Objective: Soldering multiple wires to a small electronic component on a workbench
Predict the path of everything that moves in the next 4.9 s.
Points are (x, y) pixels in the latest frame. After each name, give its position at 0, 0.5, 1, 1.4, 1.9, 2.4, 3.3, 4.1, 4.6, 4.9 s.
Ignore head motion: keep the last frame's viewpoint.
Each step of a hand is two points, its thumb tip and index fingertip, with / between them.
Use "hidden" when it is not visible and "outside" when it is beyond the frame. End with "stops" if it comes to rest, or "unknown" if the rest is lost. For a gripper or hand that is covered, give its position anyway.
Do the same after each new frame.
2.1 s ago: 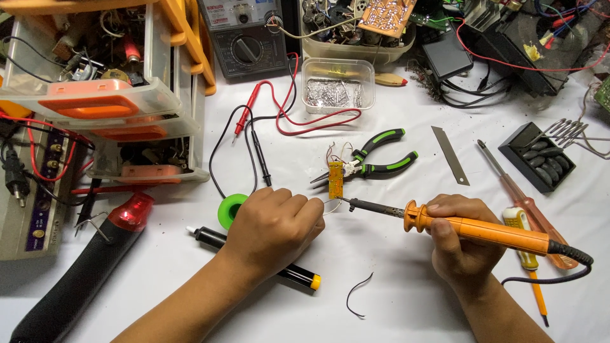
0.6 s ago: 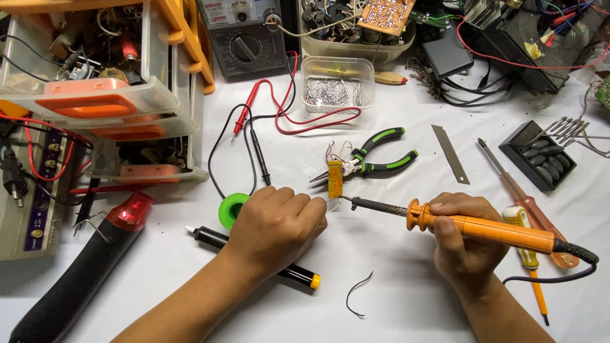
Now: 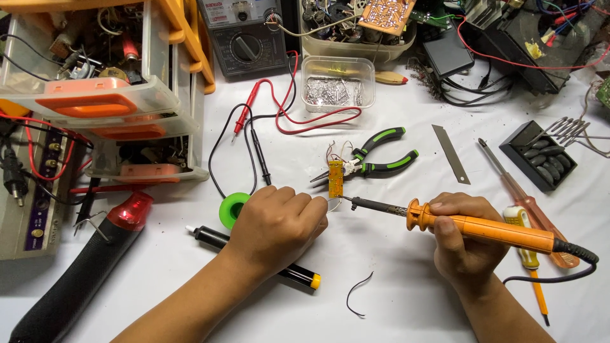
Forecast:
orange soldering iron: (447, 223) (476, 216) (500, 200) (502, 201) (506, 203) (448, 235) (445, 223) (450, 207) stops
short black wire: (350, 290) (350, 290) (350, 290) (352, 306) (349, 284) (346, 231) (365, 247) (376, 248) (374, 247) (372, 244)
thin silver solder wire: (331, 201) (319, 194) (329, 279) (330, 280) stops
left hand: (307, 204)/(301, 223) (299, 197)/(292, 214) (321, 276)/(314, 276) (363, 282)/(340, 277) (356, 260)/(352, 262) (340, 218)/(331, 226) (347, 243)/(342, 250) (361, 262)/(356, 270) (365, 263)/(347, 274) (361, 259)/(347, 267)
right hand: (445, 215)/(439, 212) (481, 210)/(478, 204) (513, 196)/(504, 191) (515, 198)/(504, 191) (515, 204)/(512, 192) (397, 256)/(445, 247) (384, 243)/(439, 233) (391, 234)/(446, 216) stops

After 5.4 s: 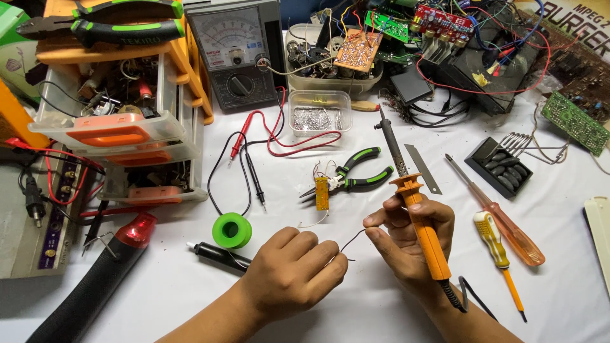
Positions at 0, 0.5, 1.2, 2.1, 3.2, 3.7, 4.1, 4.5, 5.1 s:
orange soldering iron: (416, 208) (417, 208) (410, 214) (416, 218) (423, 222) (436, 214) (447, 207) stops
short black wire: (351, 241) (352, 241) (355, 214) (318, 240) (287, 203) (294, 200) (303, 203) (312, 205) (326, 209)
left hand: (341, 252)/(331, 263) (344, 253)/(329, 266) (339, 250)/(340, 233) (316, 277)/(308, 274) (283, 219)/(297, 210) (296, 213)/(300, 207) (311, 221)/(317, 211) (301, 211)/(311, 210) (313, 215)/(320, 209)
right hand: (372, 235)/(412, 215) (373, 238)/(412, 216) (367, 244)/(405, 221) (378, 244)/(412, 226) (412, 229)/(420, 225) (425, 222)/(435, 218) (442, 220)/(452, 202) (451, 232)/(452, 200) (456, 221)/(444, 198)

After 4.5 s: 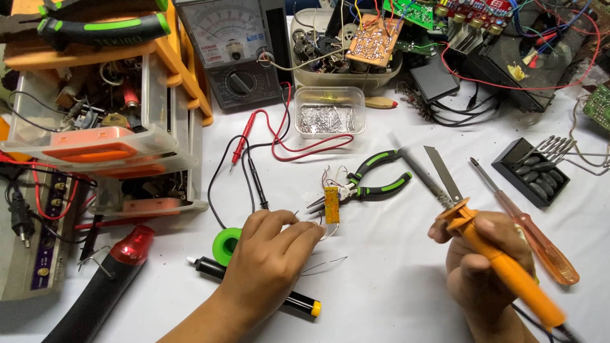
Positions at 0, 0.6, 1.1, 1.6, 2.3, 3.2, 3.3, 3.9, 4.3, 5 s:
orange soldering iron: (477, 238) (474, 233) (465, 237) (463, 238) (453, 234) (446, 236) (445, 238) (443, 241) (442, 241) (442, 246)
short black wire: (320, 226) (335, 229) stops
left hand: (307, 231)/(318, 230) (321, 235)/(328, 229) (326, 240)/(334, 237) (322, 241)/(330, 240) (324, 239)/(330, 238) stops
right hand: (481, 263)/(482, 223) (488, 251)/(472, 218) (480, 248)/(463, 223) (475, 243)/(458, 227) (460, 235)/(449, 227) (454, 223)/(444, 230) (453, 226)/(443, 232) (450, 230)/(441, 232) (450, 230)/(440, 232) (452, 243)/(441, 239)

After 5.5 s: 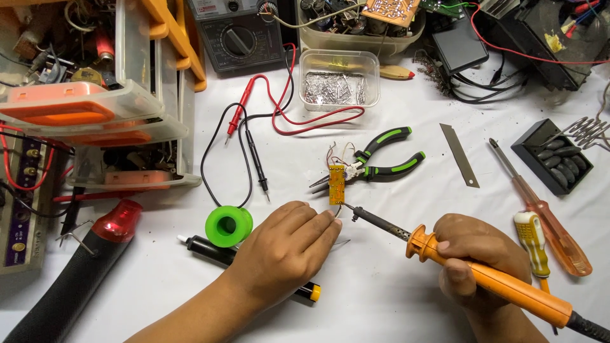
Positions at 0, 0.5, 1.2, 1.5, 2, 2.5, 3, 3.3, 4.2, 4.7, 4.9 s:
orange soldering iron: (448, 258) (445, 259) (444, 258) (444, 258) (448, 259) (446, 258) (447, 258) (447, 258) (450, 258) (452, 258) (473, 256)
right hand: (457, 261)/(447, 249) (454, 260)/(444, 249) (453, 261)/(443, 249) (454, 260)/(444, 248) (458, 262)/(447, 248) (456, 259)/(445, 247) (456, 260)/(446, 249) (458, 261)/(446, 247) (460, 260)/(449, 247) (463, 261)/(451, 247) (490, 261)/(476, 244)

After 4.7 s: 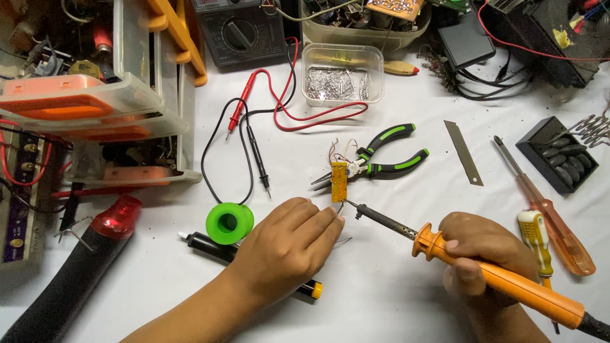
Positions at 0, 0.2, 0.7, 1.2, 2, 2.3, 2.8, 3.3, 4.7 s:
orange soldering iron: (456, 257) (477, 256) (485, 251) (484, 250) (481, 250) (483, 250) (519, 234) (534, 230) (528, 232)
short black wire: (341, 208) (341, 209) (341, 208) (341, 208) (340, 208) (340, 209) (320, 218) stops
left hand: (336, 216)/(334, 222) (336, 216)/(333, 222) (336, 217)/(333, 223) (335, 218)/(335, 221) (336, 215)/(330, 223) (334, 215)/(335, 218) (237, 201)/(241, 179) (248, 216)/(263, 188) (268, 181)/(265, 186)
right hand: (467, 261)/(454, 246) (495, 261)/(480, 243) (511, 258)/(493, 240) (510, 256)/(493, 239) (504, 258)/(485, 240) (505, 256)/(487, 238) (555, 229)/(524, 224) (576, 221)/(539, 219) (562, 223)/(529, 219)

